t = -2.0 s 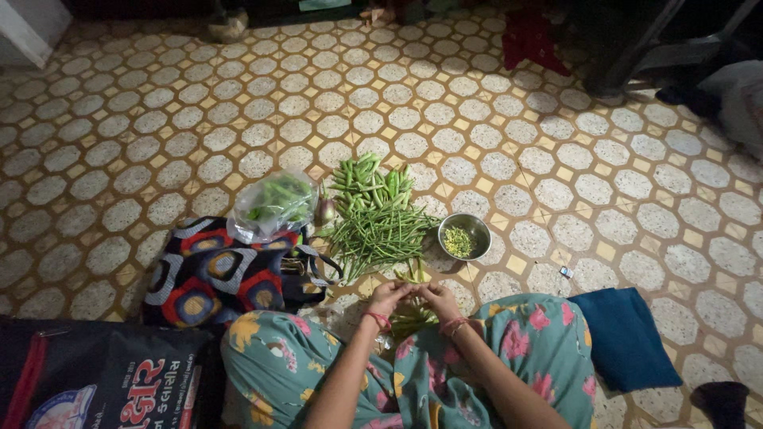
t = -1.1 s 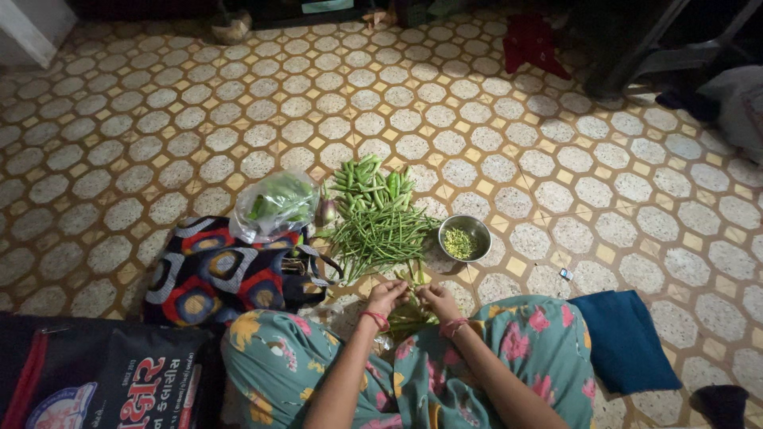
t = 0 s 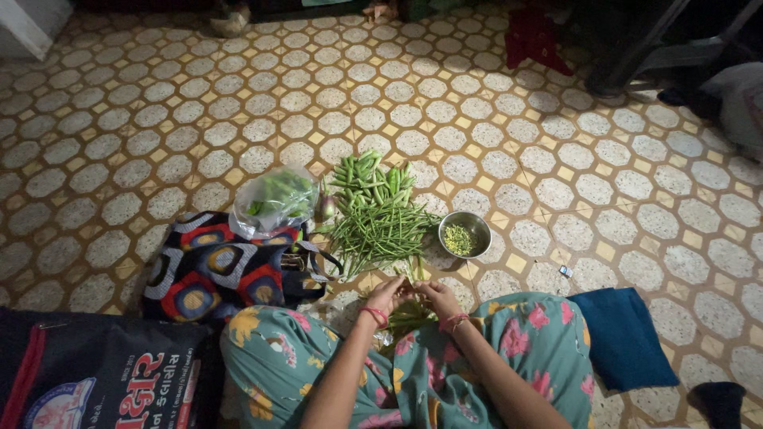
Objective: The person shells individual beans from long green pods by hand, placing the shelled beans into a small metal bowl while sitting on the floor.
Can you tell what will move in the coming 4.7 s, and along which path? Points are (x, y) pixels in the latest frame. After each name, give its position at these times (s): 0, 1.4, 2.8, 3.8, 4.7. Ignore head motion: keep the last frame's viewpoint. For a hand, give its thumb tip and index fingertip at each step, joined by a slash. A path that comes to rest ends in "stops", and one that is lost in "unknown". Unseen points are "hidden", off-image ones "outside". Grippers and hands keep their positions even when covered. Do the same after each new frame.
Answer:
left hand: (402, 277)/(407, 280) (370, 262)/(404, 267) (456, 210)/(459, 208) (400, 241)/(399, 238) (414, 214)/(415, 219)
right hand: (419, 284)/(415, 288) (426, 277)/(425, 280) (438, 272)/(441, 270) (429, 279)/(431, 277) (423, 278)/(426, 277)

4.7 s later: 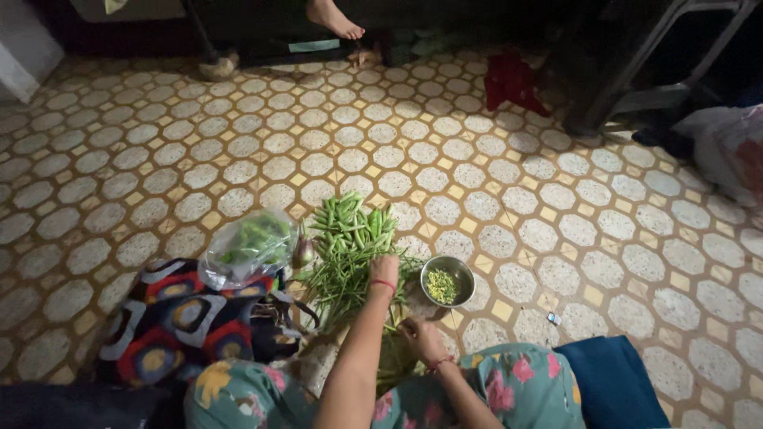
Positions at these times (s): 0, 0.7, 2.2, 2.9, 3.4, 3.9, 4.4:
long green bean pod: hidden (386, 238) (389, 331) (386, 328) (390, 331) stops
left hand: (391, 259)/(392, 264) (390, 237)/(385, 234) (391, 343)/(388, 339) (375, 317)/(373, 314) (390, 332)/(388, 329) stops
right hand: (401, 328)/(403, 326) (397, 327)/(400, 325) (395, 335)/(396, 339) (389, 338)/(390, 338) (392, 330)/(388, 330) (392, 331)/(391, 335) (392, 332)/(391, 336)

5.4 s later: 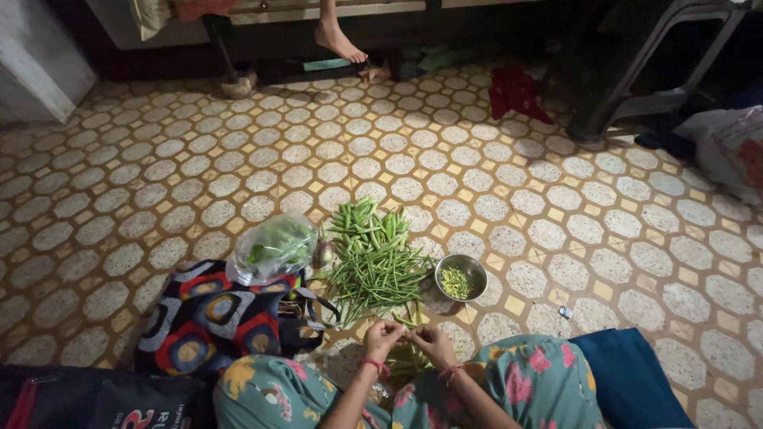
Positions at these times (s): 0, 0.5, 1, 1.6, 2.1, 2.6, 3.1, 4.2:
left hand: (405, 324)/(403, 324) (405, 323)/(405, 319) (405, 324)/(408, 317) (408, 325)/(410, 329) (407, 326)/(406, 329) (410, 330)/(411, 329) (414, 332)/(420, 334) (408, 326)/(414, 325)

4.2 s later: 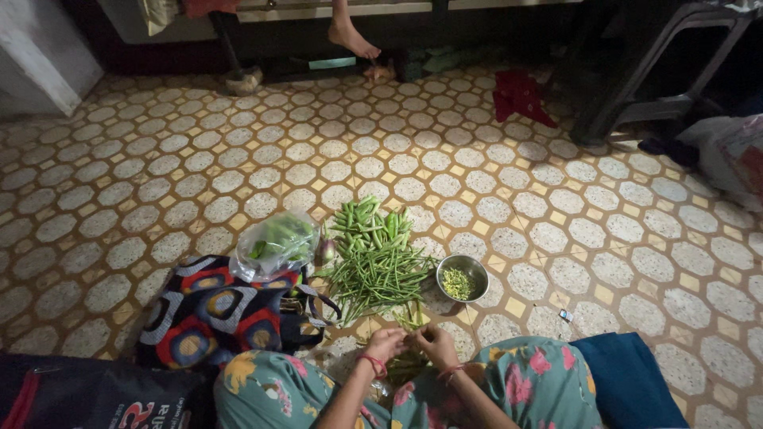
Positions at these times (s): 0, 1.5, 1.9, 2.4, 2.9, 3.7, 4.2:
long green bean pod: (411, 338) (413, 333) (405, 328) hidden hidden (412, 331) (424, 327)
left hand: (407, 326)/(414, 325) (410, 342)/(416, 337) (430, 336)/(435, 333) (432, 325)/(437, 325) (426, 321)/(432, 323) (420, 331)/(425, 334) (413, 328)/(416, 332)

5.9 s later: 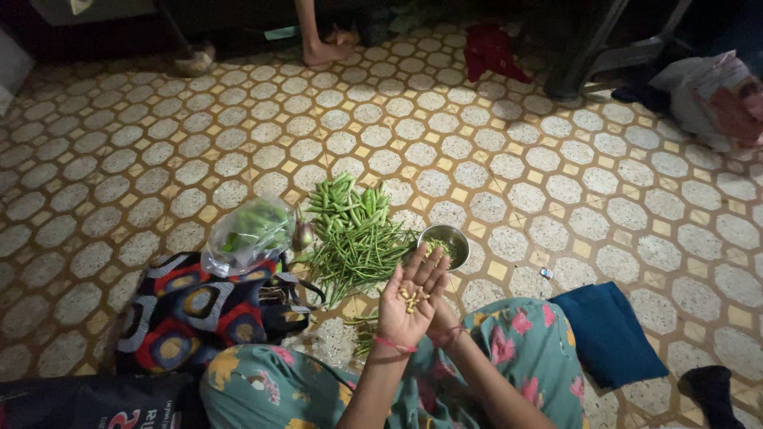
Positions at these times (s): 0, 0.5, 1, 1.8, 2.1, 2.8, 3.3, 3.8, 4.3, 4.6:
long green bean pod: hidden hidden hidden hidden hidden hidden (389, 221) (357, 274) (362, 280) (354, 292)
left hand: (397, 264)/(425, 246) (404, 279)/(428, 262) (395, 284)/(397, 272) (347, 270)/(347, 270) (347, 269)/(347, 271) (353, 266)/(351, 271) (351, 268)/(351, 268) (360, 278)/(358, 273) (360, 278)/(366, 274) (336, 273)/(341, 269)
right hand: (421, 285)/(405, 278) (424, 287)/(411, 285) (416, 300)/(408, 302) (389, 255)/(387, 254) (369, 267)/(369, 264) (386, 228)/(383, 226) (394, 225)/(396, 225) (369, 278)/(366, 273) (366, 278)/(368, 275) (369, 288)/(369, 285)

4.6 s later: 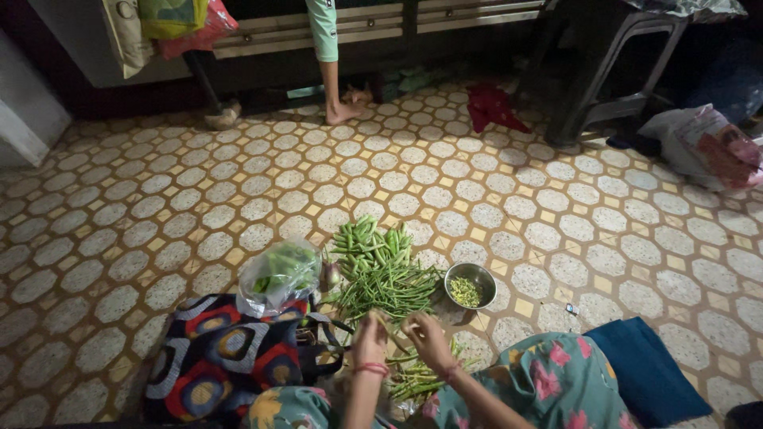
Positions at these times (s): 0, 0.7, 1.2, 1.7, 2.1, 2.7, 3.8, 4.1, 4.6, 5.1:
long green bean pod: (392, 332) (415, 335) (418, 338) (417, 339) (416, 342) (421, 344) (420, 349) (421, 347) (424, 354) (416, 348)
left hand: (373, 314)/(377, 310) (411, 329)/(411, 325) (414, 333)/(413, 331) (412, 333)/(414, 331) (412, 335)/(414, 331) (419, 339)/(418, 343) (413, 341)/(414, 338) (412, 341)/(417, 342) (421, 344)/(424, 351) (411, 339)/(411, 344)
right hand: (407, 328)/(407, 325) (417, 333)/(414, 337) (420, 333)/(420, 339) (420, 339)/(419, 344) (421, 342)/(421, 348) (419, 344)/(419, 350) (421, 345)/(418, 350) (426, 340)/(423, 346) (427, 340)/(427, 349) (420, 349)/(420, 354)

